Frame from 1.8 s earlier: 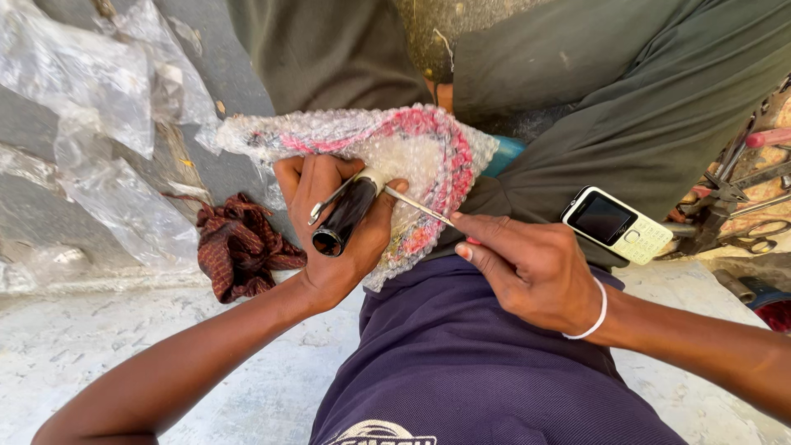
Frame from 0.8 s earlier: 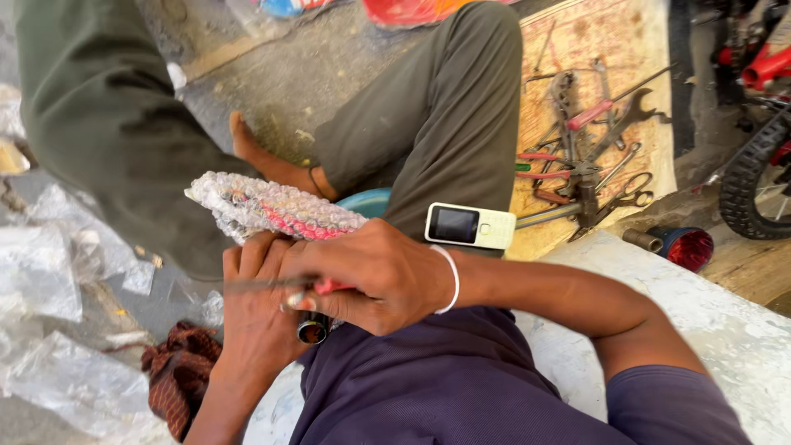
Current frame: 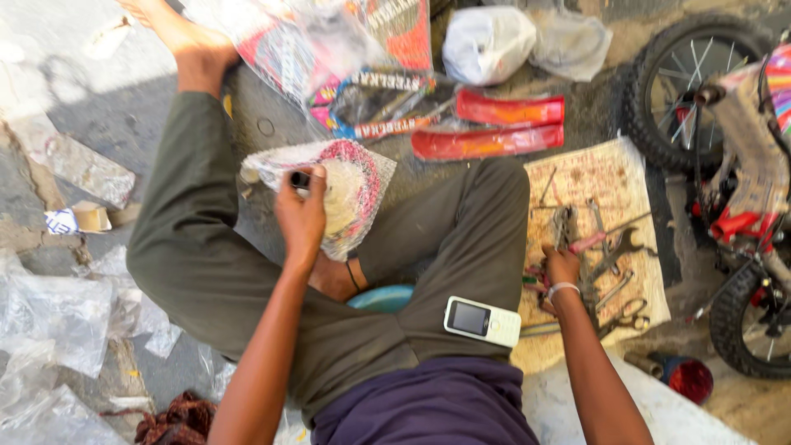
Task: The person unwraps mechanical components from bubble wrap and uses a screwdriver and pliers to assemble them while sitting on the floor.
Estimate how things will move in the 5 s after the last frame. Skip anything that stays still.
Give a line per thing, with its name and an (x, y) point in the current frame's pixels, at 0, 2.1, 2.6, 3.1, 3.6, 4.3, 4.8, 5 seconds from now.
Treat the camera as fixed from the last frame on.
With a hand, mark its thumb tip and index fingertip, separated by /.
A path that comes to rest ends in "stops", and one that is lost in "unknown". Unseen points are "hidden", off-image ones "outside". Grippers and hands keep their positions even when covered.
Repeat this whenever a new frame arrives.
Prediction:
red-handled screwdriver: (552, 253) hidden outside (179, 57) (280, 75) (405, 2) (361, 83) (383, 117)
clear plastic bag of black parts: hidden outside outside (107, 87) (106, 98) stops
blue and orange Steelkas panel in clear plastic: (324, 37) (324, 37) (324, 37) (324, 37) outside outside stops
red rectangular panel in bubble wrap: (398, 31) (398, 31) (398, 31) (398, 31) (398, 31) outside (305, 1) (305, 1)
black Steelkas chain guard in plastic: (383, 104) (383, 104) (383, 104) (383, 104) (383, 104) (383, 104) (378, 111) (363, 122)
left hand: (318, 173)/(313, 175) (224, 120)/(232, 119) (239, 124)/(249, 129) (238, 128)/(246, 132) (243, 120)/(250, 121) (241, 120)/(248, 124) (246, 120)/(252, 124) (244, 128)/(250, 132)
right hand: (544, 244)/(543, 252) outside outside (161, 57)/(183, 61) (272, 72)/(276, 73) outside (352, 87)/(354, 86) (364, 96)/(359, 97)

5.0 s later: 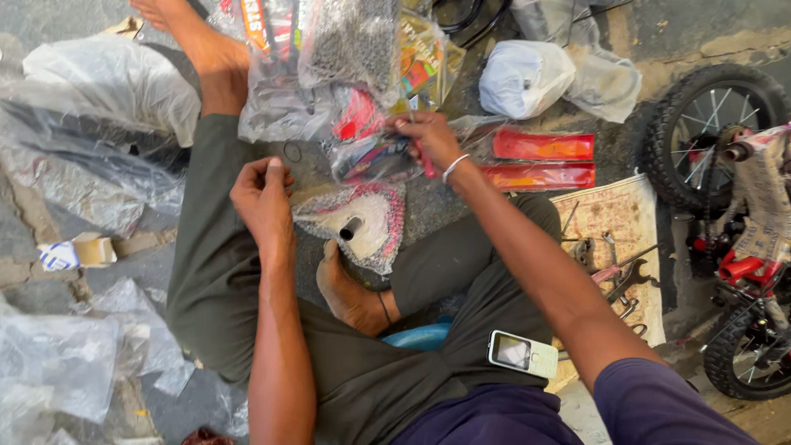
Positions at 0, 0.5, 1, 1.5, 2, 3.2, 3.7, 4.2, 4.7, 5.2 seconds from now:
bubble-wrapped pink bicycle saddle with black post: (361, 225) (361, 225) (358, 199) (79, 277) hidden hidden hidden (171, 336) stops
red-handled screwdriver: (420, 148) (519, 195) (569, 227) (599, 238) hidden (604, 9) outside outside (346, 81) (413, 52)
white keypad mobile phone: (523, 355) (523, 355) (523, 355) (523, 355) (510, 330) hidden hidden hidden hidden (491, 347)
red rectangular panel in bubble wrap: (350, 40) (350, 40) (350, 40) (350, 40) (350, 40) (350, 40) outside outside stops
black Steelkas chain guard in plastic: (395, 151) (383, 122) stops
left hand: (275, 162)/(280, 166) (282, 159)/(283, 162) (346, 211)/(349, 196) (54, 343)/(55, 324) (231, 352)/(212, 349) (419, 214)/(408, 200) outside outside (243, 14)/(210, 3) (457, 324)/(476, 311)
right hand: (402, 126)/(394, 125) (499, 182)/(488, 185) (551, 218)/(537, 216) (580, 235)/(578, 233) (510, 345)/(514, 315) (606, 9)/(620, 24) outside outside (338, 79)/(355, 87) (404, 56)/(421, 65)

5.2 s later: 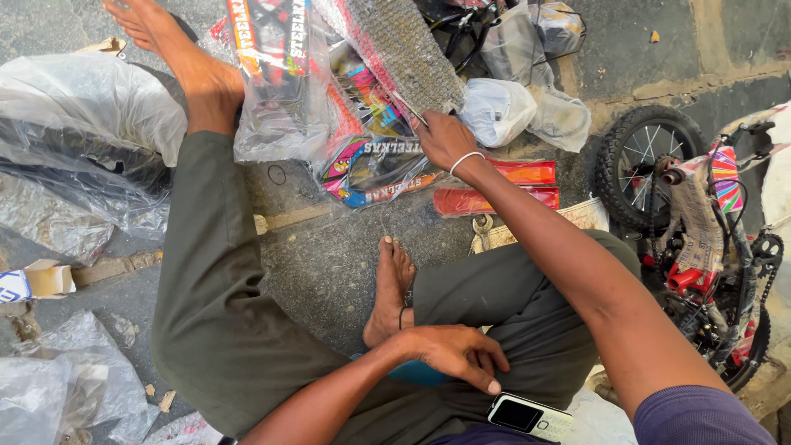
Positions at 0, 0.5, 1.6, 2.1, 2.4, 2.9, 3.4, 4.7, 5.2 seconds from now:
red-handled screwdriver: (421, 120) (425, 134) hidden (461, 51) (388, 95) (358, 88) outside hidden hidden
red rectangular panel in bubble wrap: (402, 56) (402, 56) (412, 15) (408, 11) (363, 38) (350, 45) stops
left hand: (494, 393)/(503, 373) (489, 327)/(481, 319) (453, 272)/(449, 276) (461, 270)/(457, 274) (464, 267)/(459, 272) (473, 273)/(471, 278) (393, 269)/(415, 273) (430, 277)/(434, 285) (225, 13)/outside
right hand: (414, 125)/(428, 131) (433, 143)/(439, 142) (429, 79)/(432, 59) (452, 53)/(457, 55) (384, 99)/(390, 99) (358, 88)/(361, 78) outside outside unknown

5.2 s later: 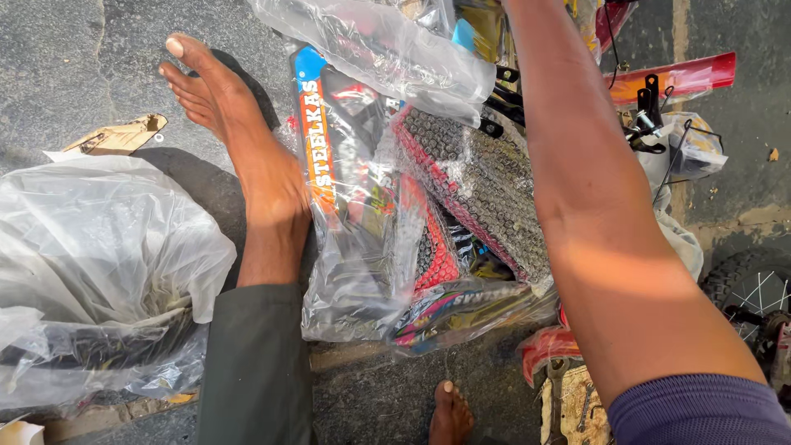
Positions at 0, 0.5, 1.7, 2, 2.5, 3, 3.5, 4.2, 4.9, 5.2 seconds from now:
left hand: (333, 110)/(194, 61) (464, 383)/(464, 382) outside outside outside outside outside outside outside outside

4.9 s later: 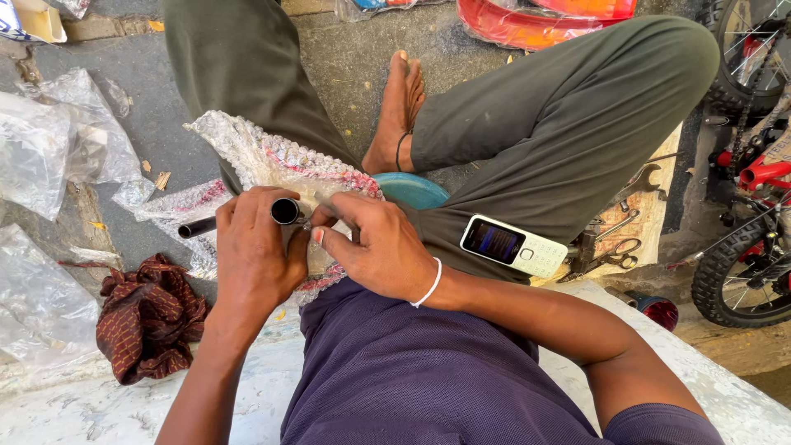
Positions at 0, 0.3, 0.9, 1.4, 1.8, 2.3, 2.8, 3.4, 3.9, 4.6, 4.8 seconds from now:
bubble-wrapped pink bicycle saddle with black post: (297, 198) (301, 209) (273, 194) (277, 198) (291, 189) (290, 191) (294, 193) (300, 191) (305, 187) (306, 192) (298, 195)
red-handled screwdriver: (346, 222) (371, 217) (293, 208) (334, 183) (333, 194) (336, 173) (342, 190) (364, 184) (365, 175) (353, 180) (345, 186)
left hand: (304, 229)/(293, 197) (303, 230)/(288, 194) (223, 201)/(265, 173) (261, 197)/(272, 167) (286, 208)/(272, 183) (259, 188)/(252, 188) (250, 188)/(231, 173) (285, 210)/(271, 200) (273, 179)/(263, 177) (290, 205)/(280, 172) (285, 205)/(273, 176)
right hand: (318, 235)/(320, 225) (337, 228)/(333, 213) (292, 204)/(287, 189) (324, 202)/(339, 201) (307, 203)/(309, 171) (321, 187)/(318, 182) (323, 199)/(317, 190) (332, 197)/(333, 190) (331, 191)/(333, 184) (322, 195)/(327, 188) (313, 203)/(318, 193)

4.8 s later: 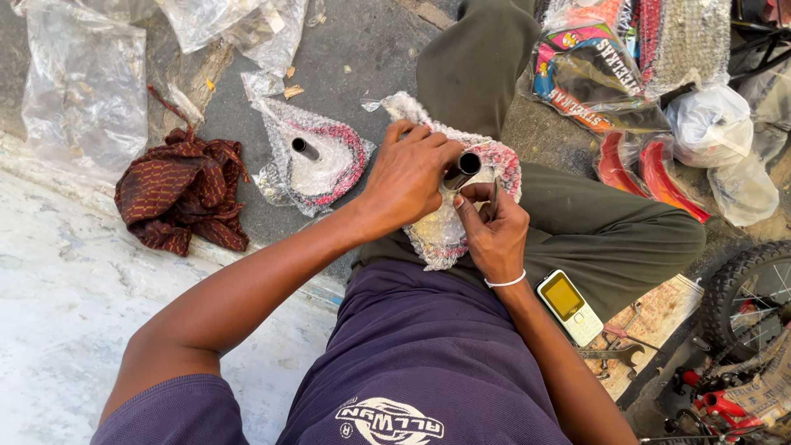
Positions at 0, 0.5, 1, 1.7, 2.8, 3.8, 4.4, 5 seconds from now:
bubble-wrapped pink bicycle saddle with black post: (455, 185) (452, 183) (447, 182) (450, 180) (450, 196) stops
red-handled screwdriver: (494, 204) (482, 206) (490, 197) (476, 223) (511, 262) (486, 265) (490, 264) (512, 269)
left hand: (439, 185)/(454, 160) (428, 184)/(444, 163) (414, 180)/(444, 151) (450, 196)/(441, 145) (450, 206)/(440, 178) (440, 212)/(439, 183) (443, 208)/(441, 181) (448, 213)/(444, 186)
right hand: (460, 199)/(466, 195) (457, 193)/(461, 193) (465, 199)/(462, 192) (460, 227)/(441, 195) (504, 278)/(512, 247) (486, 274)/(496, 254) (490, 261)/(482, 261) (504, 279)/(511, 254)

